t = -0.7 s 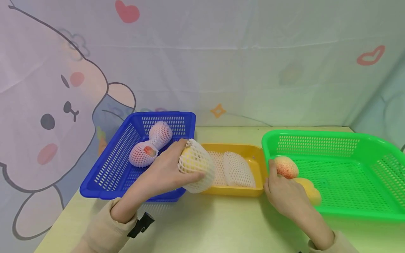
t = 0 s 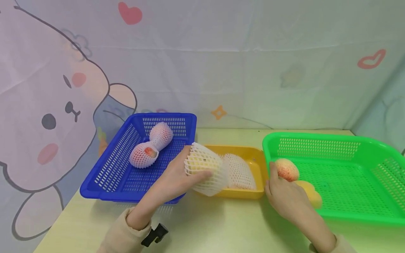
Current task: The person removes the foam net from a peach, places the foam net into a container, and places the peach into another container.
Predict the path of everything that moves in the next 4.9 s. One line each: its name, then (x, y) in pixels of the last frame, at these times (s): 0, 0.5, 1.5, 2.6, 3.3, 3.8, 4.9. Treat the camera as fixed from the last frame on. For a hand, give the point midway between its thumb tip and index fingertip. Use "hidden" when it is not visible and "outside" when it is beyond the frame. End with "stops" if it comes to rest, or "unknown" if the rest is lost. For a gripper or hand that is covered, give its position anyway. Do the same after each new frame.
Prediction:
yellow mango: (204, 169) (210, 172) (221, 175) (230, 181) (233, 183) (236, 183) (240, 180)
white foam net: (207, 170) (213, 172) (223, 175) (229, 181) (231, 183) (231, 183) (228, 176)
left hand: (205, 159) (209, 160) (216, 161) (225, 166) (228, 170) (224, 166) (217, 163)
right hand: (264, 169) (260, 169) (241, 185) (235, 185) (236, 188) (237, 188) (244, 180)

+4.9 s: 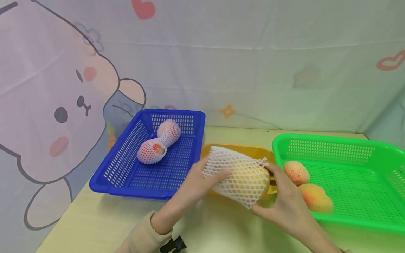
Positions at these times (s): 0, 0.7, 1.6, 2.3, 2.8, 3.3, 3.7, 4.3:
yellow mango: (249, 181) (257, 179) (272, 175) (292, 173) (308, 172) (328, 173) (335, 178) (348, 182)
white foam net: (237, 176) (235, 173) (227, 165) (227, 156) (230, 156) (234, 159) (234, 164) (231, 167)
left hand: (226, 162) (223, 162) (214, 152) (213, 158) (216, 154) (225, 152) (225, 153) (221, 155)
right hand: (253, 181) (255, 178) (268, 174) (285, 170) (301, 169) (318, 172) (324, 176) (338, 178)

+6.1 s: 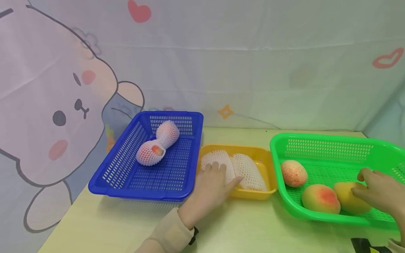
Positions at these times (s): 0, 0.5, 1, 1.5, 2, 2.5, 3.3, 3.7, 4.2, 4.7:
yellow mango: hidden hidden (354, 197) (374, 201) (398, 206) stops
left hand: (228, 172) (228, 168) (225, 164) (218, 159) (211, 160) (202, 163) (187, 163) (177, 161) (164, 158) (157, 157)

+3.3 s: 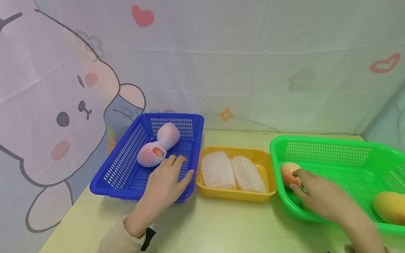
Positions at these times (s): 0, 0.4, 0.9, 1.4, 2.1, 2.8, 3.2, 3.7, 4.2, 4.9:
white foam net: (148, 156) (148, 156) (148, 156) (148, 156) (148, 156) (148, 156) (155, 162) (153, 161) stops
left hand: (188, 165) (178, 162) (165, 159) (158, 158) (157, 155) (161, 147) (162, 145) (161, 147) stops
right hand: (283, 179) (275, 181) (271, 177) (270, 172) stops

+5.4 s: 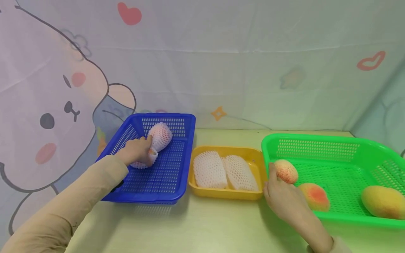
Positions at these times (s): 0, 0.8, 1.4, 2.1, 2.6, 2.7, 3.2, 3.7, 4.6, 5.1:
pale peach with red tip: (144, 157) (141, 155) (145, 154) (160, 151) (166, 151) (166, 151) (171, 152) (180, 159) (192, 171) (199, 172)
white foam net: (140, 164) (135, 162) (139, 161) (164, 153) (170, 153) (171, 153) (175, 154) (184, 160) (196, 172) (203, 173)
left hand: (152, 148) (149, 146) (154, 146) (166, 145) (169, 148) (170, 148) (174, 149) (183, 158) (196, 164) (202, 164)

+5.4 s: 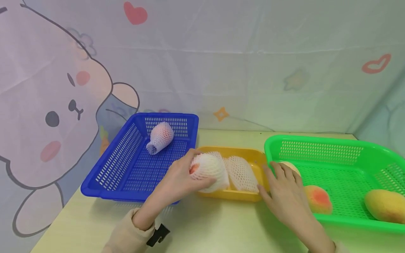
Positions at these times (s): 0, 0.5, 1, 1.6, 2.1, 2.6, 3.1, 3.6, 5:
pale peach with red tip: (207, 172) (216, 175) (223, 180) (224, 178) (228, 181) (232, 184) (235, 186) (239, 187) (248, 185)
white foam net: (211, 174) (219, 177) (226, 181) (228, 182) (231, 186) (234, 189) (236, 191) (235, 189) (230, 180)
left hand: (208, 164) (215, 166) (221, 168) (220, 166) (224, 170) (227, 173) (229, 174) (227, 172) (217, 164)
right hand: (256, 174) (249, 179) (245, 184) (242, 179) (237, 182) (236, 184) (237, 185) (240, 184) (247, 180)

